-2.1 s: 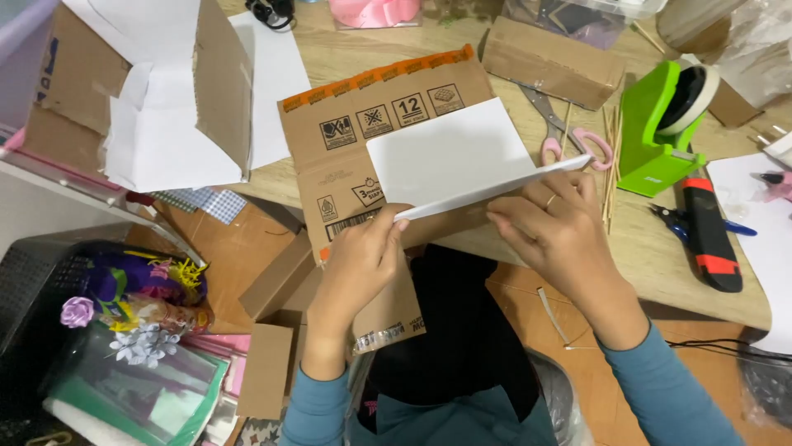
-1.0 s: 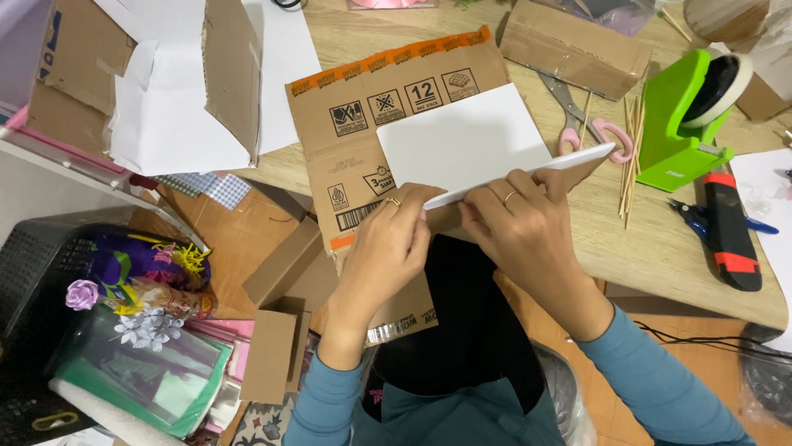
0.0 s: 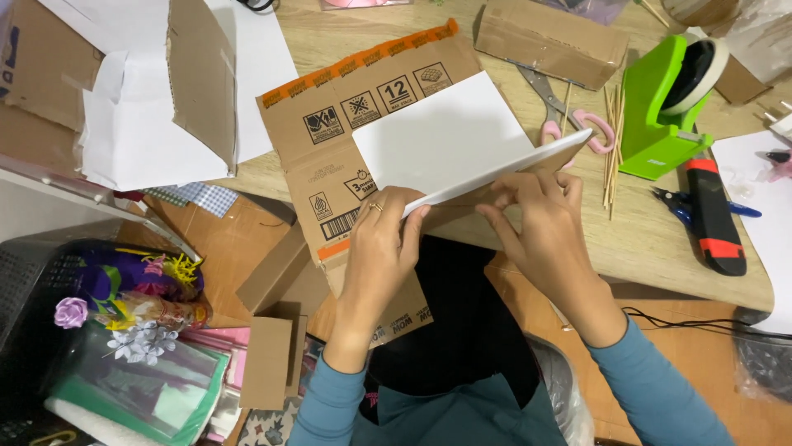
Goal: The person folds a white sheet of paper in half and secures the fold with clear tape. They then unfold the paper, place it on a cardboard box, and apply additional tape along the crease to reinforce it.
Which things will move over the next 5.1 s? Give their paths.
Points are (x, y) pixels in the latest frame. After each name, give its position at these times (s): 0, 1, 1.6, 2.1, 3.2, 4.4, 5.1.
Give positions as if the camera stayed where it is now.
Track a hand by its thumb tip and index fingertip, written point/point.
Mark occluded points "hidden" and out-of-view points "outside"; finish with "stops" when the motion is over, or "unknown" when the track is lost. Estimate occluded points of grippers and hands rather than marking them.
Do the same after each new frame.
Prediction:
folded white paper sheet with cardboard backing: (460, 155) (455, 156) (456, 160) (462, 162) (470, 207) (464, 212) (466, 218)
left hand: (427, 207)/(424, 204) (429, 209)/(427, 209) (427, 212)/(426, 208) (435, 231)/(431, 203) (418, 266)/(427, 249) (401, 271)/(406, 250) (378, 268)/(404, 259)
right hand: (489, 204)/(497, 188) (481, 188)/(489, 176) (512, 175)/(524, 163) (575, 172)/(574, 122) (560, 223)/(539, 217) (547, 233)/(532, 225) (541, 248)/(531, 234)

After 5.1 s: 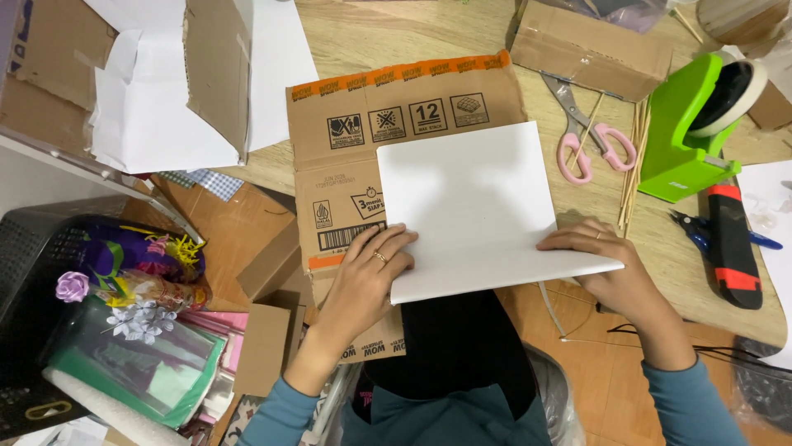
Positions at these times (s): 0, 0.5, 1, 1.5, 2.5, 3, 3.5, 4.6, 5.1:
folded white paper sheet with cardboard backing: (476, 228) (478, 226) (485, 219) (481, 224) (483, 225) (482, 228) (481, 232) (490, 240) (490, 241)
left hand: (383, 272)/(410, 265) (380, 267)/(408, 261) (384, 272)/(415, 258) (430, 222)/(442, 193) (470, 240)/(460, 179) (471, 250)/(457, 180) (471, 256)/(452, 172) stops
right hand: (552, 264)/(542, 249) (553, 256)/(543, 247) (570, 244)/(550, 240) (560, 251)/(548, 239) (565, 243)/(553, 237) (560, 248)/(553, 236) (557, 256)/(550, 237) (754, 132)/(764, 125) (758, 130)/outside

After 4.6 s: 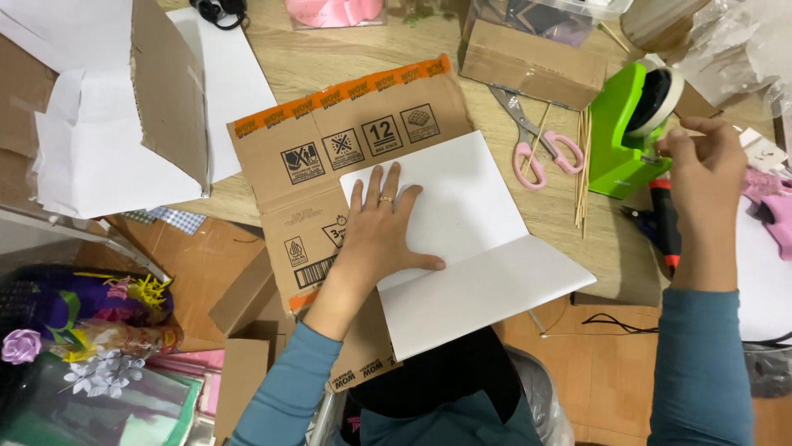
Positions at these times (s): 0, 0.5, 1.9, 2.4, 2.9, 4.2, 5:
right hand: (678, 131)/(686, 124) (680, 130)/(709, 113) (661, 190)/(679, 189) unknown

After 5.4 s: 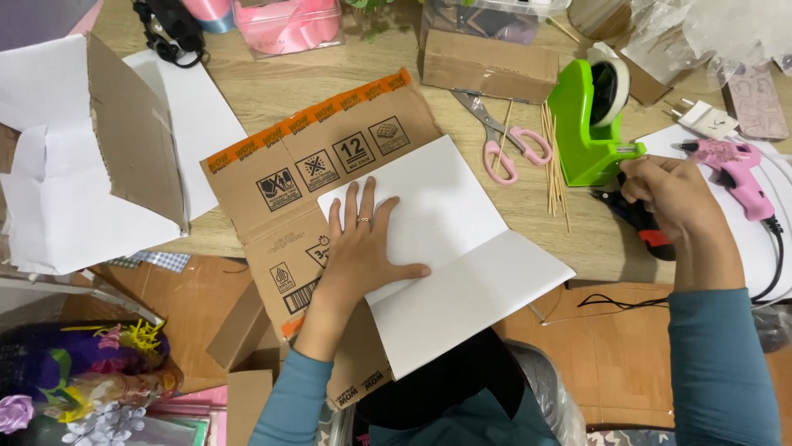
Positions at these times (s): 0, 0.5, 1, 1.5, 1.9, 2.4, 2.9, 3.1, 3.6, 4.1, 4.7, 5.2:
strip of clear tape: (624, 154) (625, 154) (604, 193) (510, 210) (471, 210) (432, 196) (414, 179) (411, 183) (397, 200) (382, 205) (357, 173) (361, 181)
left hand: (430, 274)/(395, 200) (430, 274)/(395, 199) (429, 275)/(394, 200) (429, 277)/(393, 201) (421, 249)/(394, 204) (396, 230)/(385, 199) (395, 224)/(382, 199) (394, 224)/(382, 198) (379, 215)/(375, 183) (382, 216)/(379, 204) (349, 193)/(355, 196) (343, 191)/(349, 196)
right hand: (626, 164)/(648, 188) (628, 170)/(645, 195) (611, 200)/(620, 220) (518, 216)/(523, 221) (487, 223)/(490, 224) (450, 212)/(444, 205) (433, 192)/(427, 187) (428, 195)/(421, 188) (416, 213)/(406, 204) (399, 215)/(390, 213) (392, 238)/(374, 169) (440, 175)/(423, 157)

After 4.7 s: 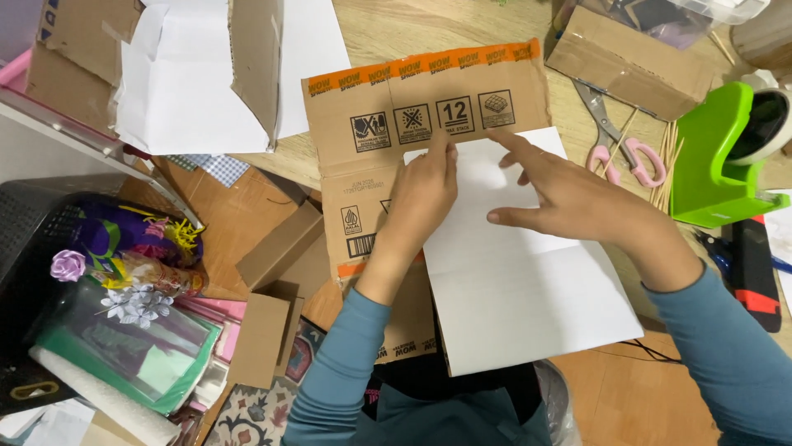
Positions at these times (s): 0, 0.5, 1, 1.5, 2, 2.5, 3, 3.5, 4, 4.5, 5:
folded white paper sheet with cardboard backing: (512, 253) (512, 253) (509, 254) (512, 243) (507, 208) stops
strip of clear tape: (470, 136) (469, 146) (466, 145) (463, 143) (442, 135) (448, 141) (454, 139) stops
left hand: (452, 155)/(455, 159) (448, 151)/(451, 158) (444, 141)/(447, 149) (441, 137)/(444, 147) (421, 134)/(429, 140) (427, 133)/(435, 138) (433, 132)/(439, 140) (435, 137)/(439, 143) stops
right hand: (492, 213)/(489, 136) (554, 164)/(540, 140) (535, 377)/(499, 307) (548, 322)/(510, 274) (535, 246)/(518, 238) (492, 151)/(465, 146) (479, 155)/(474, 159) (477, 155)/(476, 158) (486, 155)/(484, 158) (481, 157)/(477, 160) (475, 160)/(474, 161)

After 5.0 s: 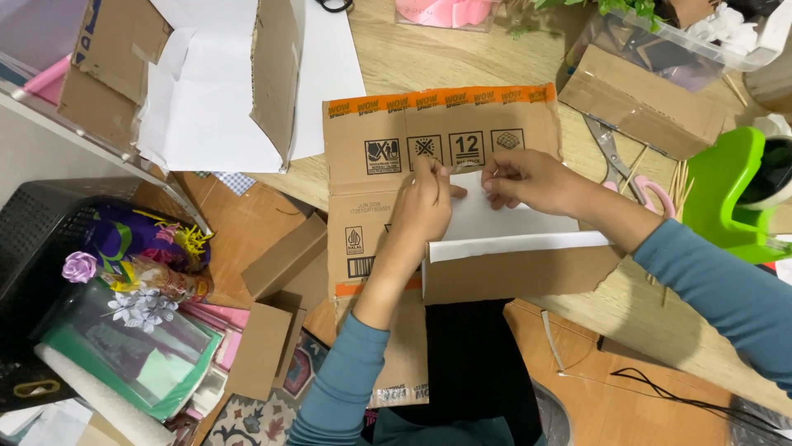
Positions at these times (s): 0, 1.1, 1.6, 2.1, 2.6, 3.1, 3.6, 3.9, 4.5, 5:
folded white paper sheet with cardboard backing: (515, 237) (516, 246) (517, 286) (517, 286) (517, 286) (517, 287) (516, 286) (515, 286) (513, 286) (521, 286)
strip of clear tape: (467, 173) (482, 177) (482, 178) (486, 171) (487, 166) (484, 168) (484, 167) (483, 168) (470, 172) (490, 171)
left hand: (444, 169)/(445, 173) (448, 176)/(450, 179) (457, 189)/(455, 191) (453, 178)/(449, 180) (458, 167)/(448, 171) (452, 167)/(450, 172) (452, 169)/(451, 172) (451, 176)/(451, 174) (452, 170)/(425, 161) (447, 173)/(444, 157)
right hand: (485, 189)/(484, 190) (518, 185)/(514, 182) (510, 182)/(505, 175) (519, 174)/(513, 165) (513, 163)/(515, 165) (509, 168)/(514, 169) (507, 168)/(512, 168) (501, 168)/(511, 170) (471, 165)/(519, 161) (517, 169)/(576, 154)

